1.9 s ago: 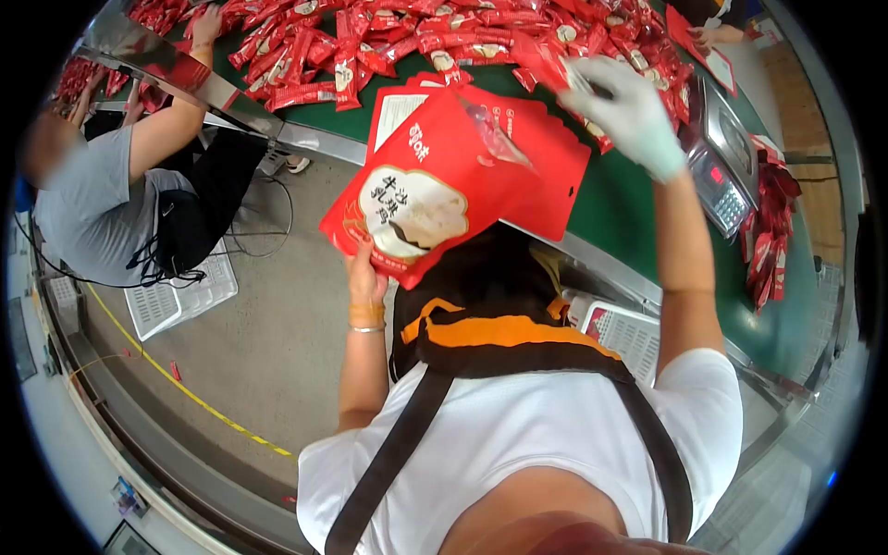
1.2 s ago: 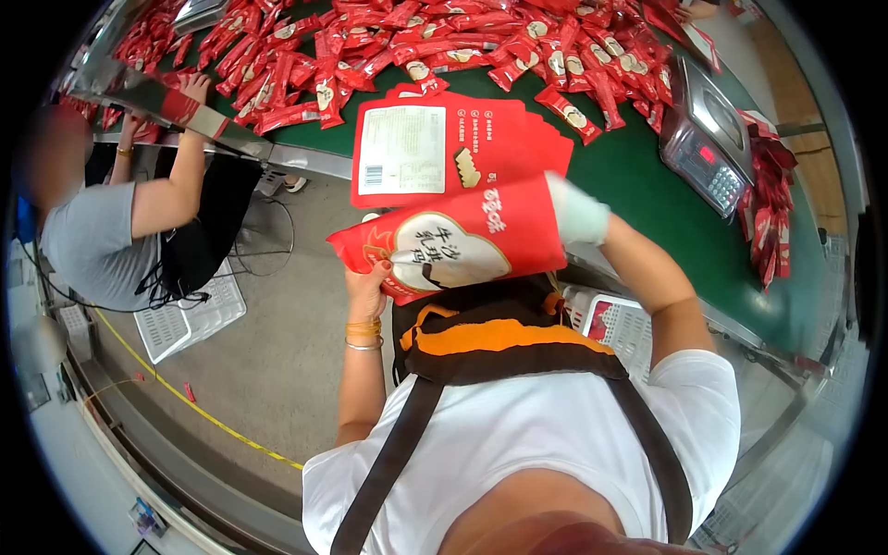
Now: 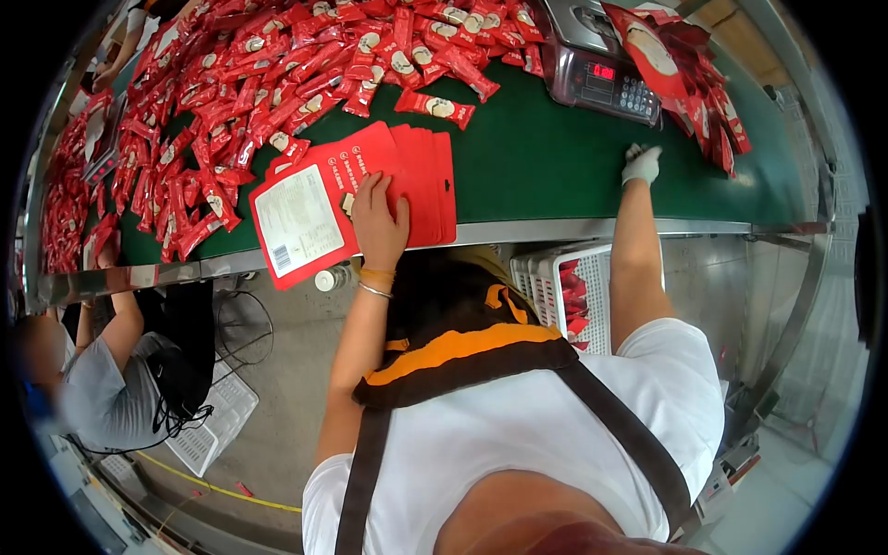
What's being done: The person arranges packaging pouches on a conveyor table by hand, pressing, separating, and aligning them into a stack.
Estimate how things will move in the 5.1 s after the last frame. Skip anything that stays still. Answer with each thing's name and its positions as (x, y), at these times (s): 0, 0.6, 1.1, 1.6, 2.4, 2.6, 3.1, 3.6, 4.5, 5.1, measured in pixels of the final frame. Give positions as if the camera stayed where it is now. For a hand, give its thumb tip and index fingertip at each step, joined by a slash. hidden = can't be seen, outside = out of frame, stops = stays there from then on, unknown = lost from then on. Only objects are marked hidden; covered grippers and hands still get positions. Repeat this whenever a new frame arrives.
small red snack packet: hidden hidden hidden hidden (608, 84) (467, 120) (494, 111) (494, 111) (494, 125) (506, 133)
small red snack packet: hidden hidden hidden hidden hidden hidden hidden outside (579, 22) (576, 23)
left hand: (401, 194)/(387, 175) (403, 195)/(394, 177) (402, 197)/(394, 179) (395, 196)/(388, 181) (290, 122)/(283, 108) (312, 86)/(314, 76) (326, 96)/(328, 81) (348, 57)/(355, 42) (347, 46)/(347, 35) (364, 43)/(362, 28)
right hand: (656, 141)/(642, 137) (634, 147)/(632, 144) (633, 143)/(631, 139) (627, 74)/(639, 82) (609, 94)/(619, 81) (488, 128)/(492, 89) (419, 105)/(417, 73) (562, 14)/(575, 3) (523, 127)/(527, 119) (561, 35)/(580, 27)

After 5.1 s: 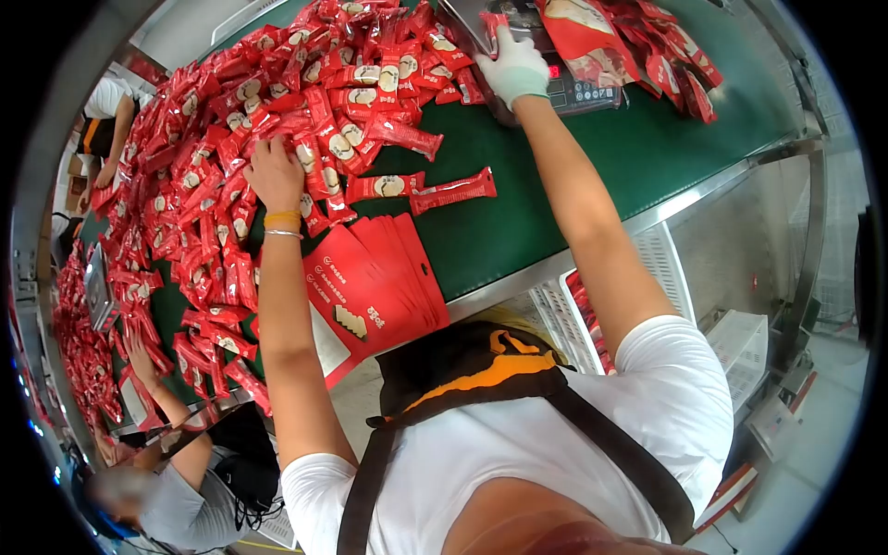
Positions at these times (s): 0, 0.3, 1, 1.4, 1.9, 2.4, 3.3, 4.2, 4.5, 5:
large red snack pouch: (588, 37) (588, 37) (591, 36) (610, 42) (682, 237) (675, 336) (589, 248) hidden hidden hidden
small red snack packet: (452, 191) (452, 191) (452, 191) (452, 191) (452, 191) (452, 191) (452, 191) (432, 197) (427, 208) (420, 223)
small red snack packet: (495, 32) (493, 45) (616, 113) hidden hidden hidden hidden hidden hidden hidden
left hand: (288, 148)/(279, 134) (372, 95)/(368, 72) (575, 54)/(557, 28) (611, 51)/(607, 45) (743, 193)/(746, 182) (679, 252)/(675, 231) (550, 266)/(558, 220) (394, 310)/(370, 288) (390, 308)/(373, 289) (371, 272)/(343, 254)
right hand: (484, 54)/(502, 35) (514, 76)/(504, 53) (621, 128)/(634, 122) (622, 77)/(628, 60) (779, 330)/(824, 280) (701, 339)/(702, 332) (575, 249)/(577, 241) (455, 202)/(431, 173) (326, 214)/(322, 169) (441, 242)/(417, 210)

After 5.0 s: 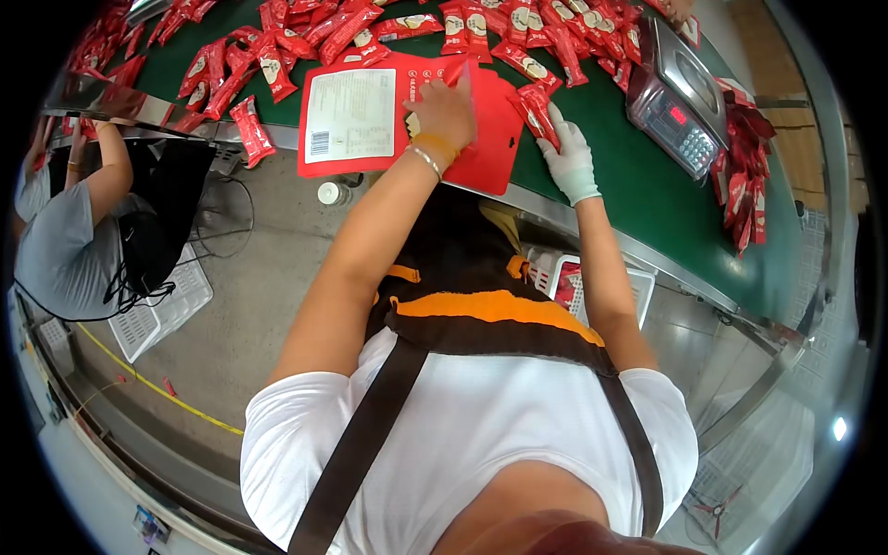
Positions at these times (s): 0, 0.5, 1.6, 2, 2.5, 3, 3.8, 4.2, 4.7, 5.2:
large red snack pouch: (388, 118) (389, 120) (446, 141) (445, 140) (445, 130) stops
small red snack packet: (536, 114) (497, 131) hidden hidden hidden hidden hidden hidden hidden hidden
small red snack packet: (527, 65) (527, 65) (527, 65) (527, 65) (527, 65) (527, 65) (567, 57) (560, 169) hidden hidden
left hand: (467, 112)/(457, 81) (463, 128)/(457, 123) outside outside (454, 79)/(452, 77) (445, 98)/(445, 63) (446, 97)/(444, 64) (449, 96)/(444, 64) (456, 107)/(455, 74) (453, 104)/(447, 76)
right hand: (541, 138)/(551, 100) (514, 151)/(501, 116) (464, 153)/(456, 137) (469, 153)/(463, 138) (464, 149)/(458, 135) (467, 148)/(459, 135) (571, 75)/(582, 49) (571, 187)/(575, 157) (533, 118)/(522, 110) (543, 66)/(558, 52)

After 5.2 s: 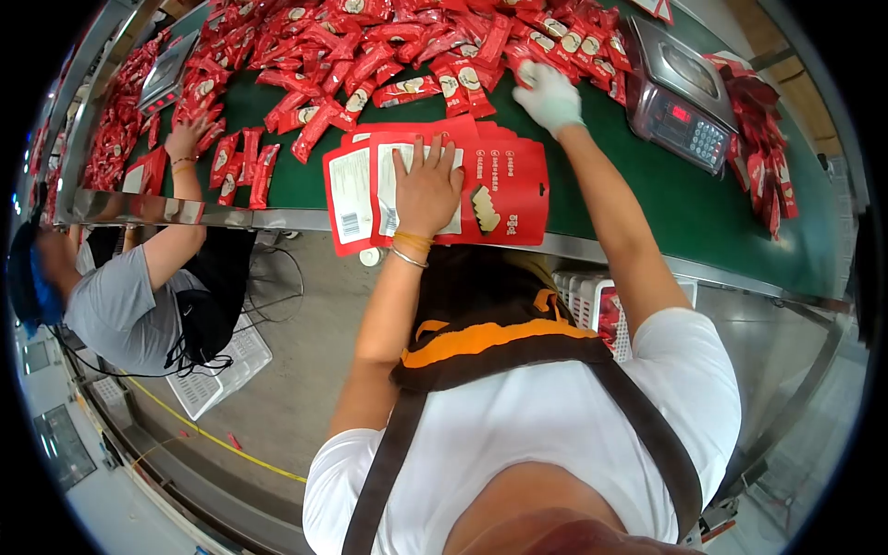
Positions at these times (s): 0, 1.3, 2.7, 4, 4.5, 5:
large red snack pouch: (461, 189) (453, 187) (456, 189) (500, 187) (702, 93) (708, 99)
handful of red snack packets: (472, 83) (472, 83) (551, 182) hidden hidden hidden
left hand: (455, 164)/(444, 137) (448, 167)/(440, 131) (452, 162)/(438, 131) (545, 157)/(540, 144) (499, 209)/(496, 190) (504, 212)/(500, 192)
right hand: (533, 102)/(545, 83) (487, 186)/(469, 165) (540, 176)/(530, 158) (531, 182)/(527, 156) (718, 114)/(715, 115) (696, 209)/(689, 203)

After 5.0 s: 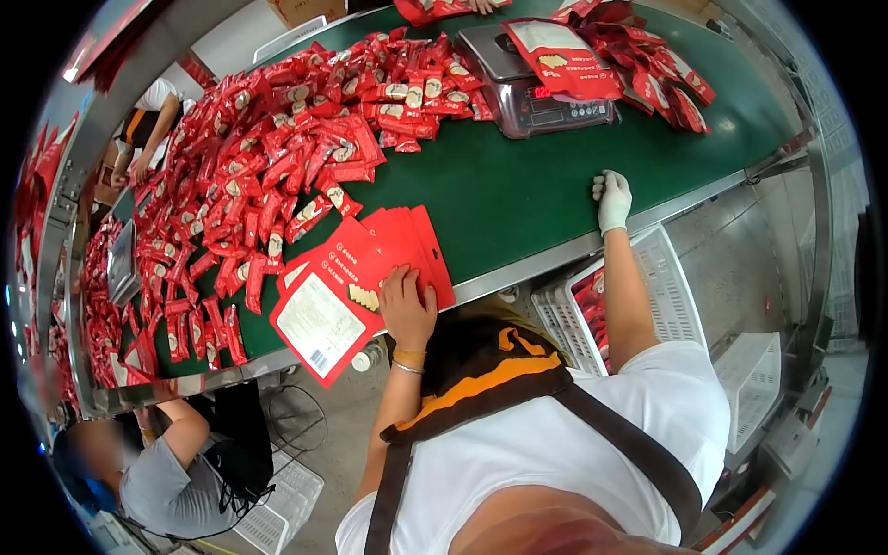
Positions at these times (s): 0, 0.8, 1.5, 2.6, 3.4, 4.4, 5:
large red snack pouch: (340, 298) (340, 298) (411, 275) (385, 279) (388, 280) (383, 284) (389, 262)
handful of red snack packets: hidden hidden hidden (358, 148) (344, 134) hidden hidden
left hand: (427, 283)/(415, 269) (422, 282)/(411, 269) (340, 309)/(332, 287) (366, 278)/(344, 255) (366, 279)/(341, 256) (365, 281)/(342, 255) (399, 212)/(387, 209)
right hand: (609, 167)/(601, 166) (590, 65)/(597, 59) (465, 226)/(455, 210) (410, 265)/(394, 250) (346, 143)/(363, 118) (400, 264)/(386, 254) (436, 215)/(419, 197)

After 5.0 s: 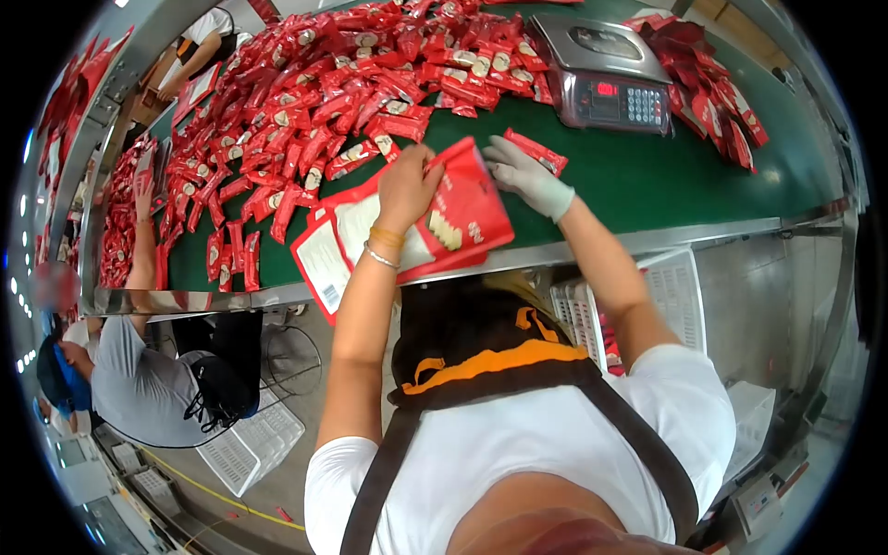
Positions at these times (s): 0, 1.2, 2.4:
large red snack pouch: (423, 219) (631, 57) (715, 358)
right hand: (485, 176)/(471, 157) (692, 133)/(671, 128) (723, 361)/(723, 364)

